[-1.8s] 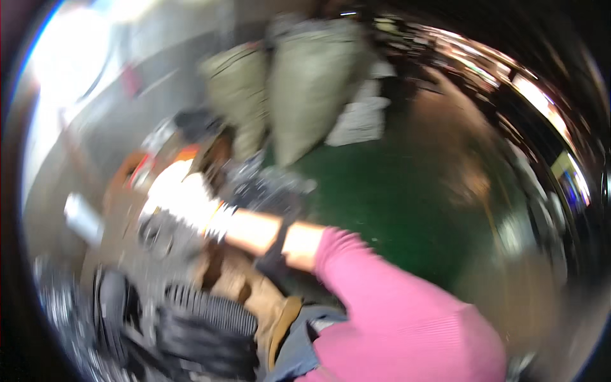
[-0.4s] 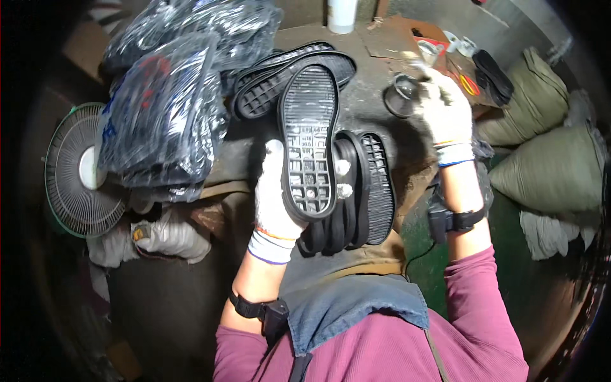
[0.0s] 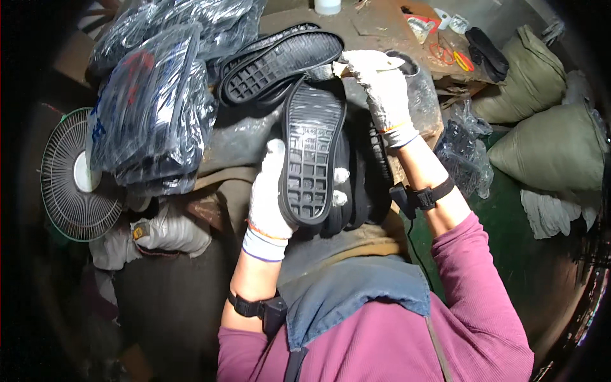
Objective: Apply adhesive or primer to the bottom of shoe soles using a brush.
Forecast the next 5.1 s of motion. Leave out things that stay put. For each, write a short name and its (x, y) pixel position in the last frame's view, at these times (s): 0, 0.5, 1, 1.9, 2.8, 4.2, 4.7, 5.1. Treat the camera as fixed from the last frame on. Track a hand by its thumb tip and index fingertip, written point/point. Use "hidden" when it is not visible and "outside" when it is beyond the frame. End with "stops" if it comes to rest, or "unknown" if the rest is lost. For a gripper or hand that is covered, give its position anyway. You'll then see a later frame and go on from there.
wooden-handled glue brush: (346, 69) (325, 178) (372, 123) (353, 78) (302, 174) (341, 119) (356, 71) (428, 65)
black rubber shoe sole: (311, 145) (297, 128) (306, 145) (304, 165) (291, 162) (199, 292) hidden hidden
left hand: (269, 146)/(317, 137) (275, 148)/(289, 127) (270, 158)/(286, 137) (258, 161)/(309, 158) (255, 174)/(291, 152) (188, 313)/(212, 294) (263, 214)/(259, 204) (279, 200)/(275, 192)
right hand: (356, 73)/(346, 60) (318, 183)/(312, 156) (368, 121)/(365, 108) (341, 80)/(337, 72) (300, 187)/(290, 174) (353, 125)/(334, 115) (376, 79)/(364, 66) (428, 62)/(425, 55)

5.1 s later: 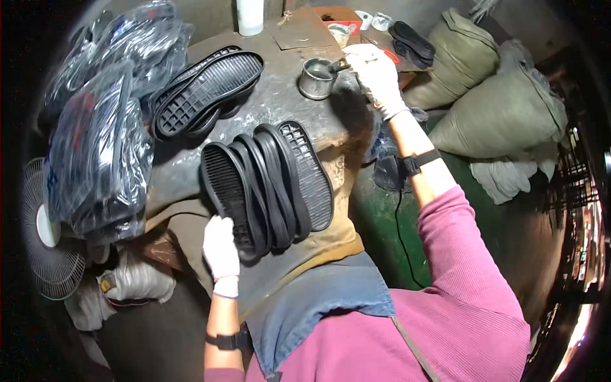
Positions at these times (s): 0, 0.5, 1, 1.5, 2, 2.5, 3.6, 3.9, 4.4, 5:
wooden-handled glue brush: (351, 62) (345, 58) (316, 49) (245, 124) (258, 216) (265, 124) (247, 128) (226, 171) (244, 245) (255, 152)
black rubber shoe sole: (229, 199) (184, 188) (201, 169) (225, 198) (196, 176) (212, 199) (212, 214) (212, 211) (168, 195) (158, 308)
left hand: (227, 222)/(222, 215) (164, 216)/(193, 181) (178, 175)/(226, 152) (197, 193)/(247, 178) (174, 185)/(203, 168) (184, 202)/(225, 197) (193, 211)/(237, 195) (197, 207)/(236, 187) (146, 202)/(194, 173) (214, 218)/(212, 195)
right hand: (351, 59)/(348, 53) (348, 57)/(345, 51) (318, 64)/(310, 52) (247, 117)/(238, 110) (258, 218)/(248, 204) (263, 125)/(256, 116) (244, 140)/(239, 130) (228, 178)/(222, 170) (266, 250)/(249, 244) (236, 180)/(232, 166)

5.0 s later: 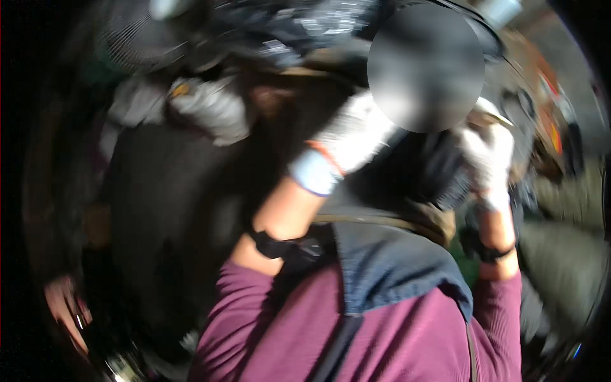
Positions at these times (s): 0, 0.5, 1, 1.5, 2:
wooden-handled glue brush: (480, 115) (448, 83) (474, 73) (548, 119) (533, 112)
black rubber shoe sole: (286, 138) (225, 188) hidden hidden hidden
black rubber shoe sole: (415, 135) (415, 135) (416, 133) (417, 130) (444, 79)
left hand: (399, 122)/(412, 104) (199, 199)/(244, 186) (328, 120)/(332, 104) (415, 130)/(436, 130) (430, 80)/(431, 57)
right hand: (448, 115)/(447, 101) (453, 80)/(448, 66) (492, 92)/(490, 78) (549, 122)/(549, 115) (537, 113)/(536, 108)

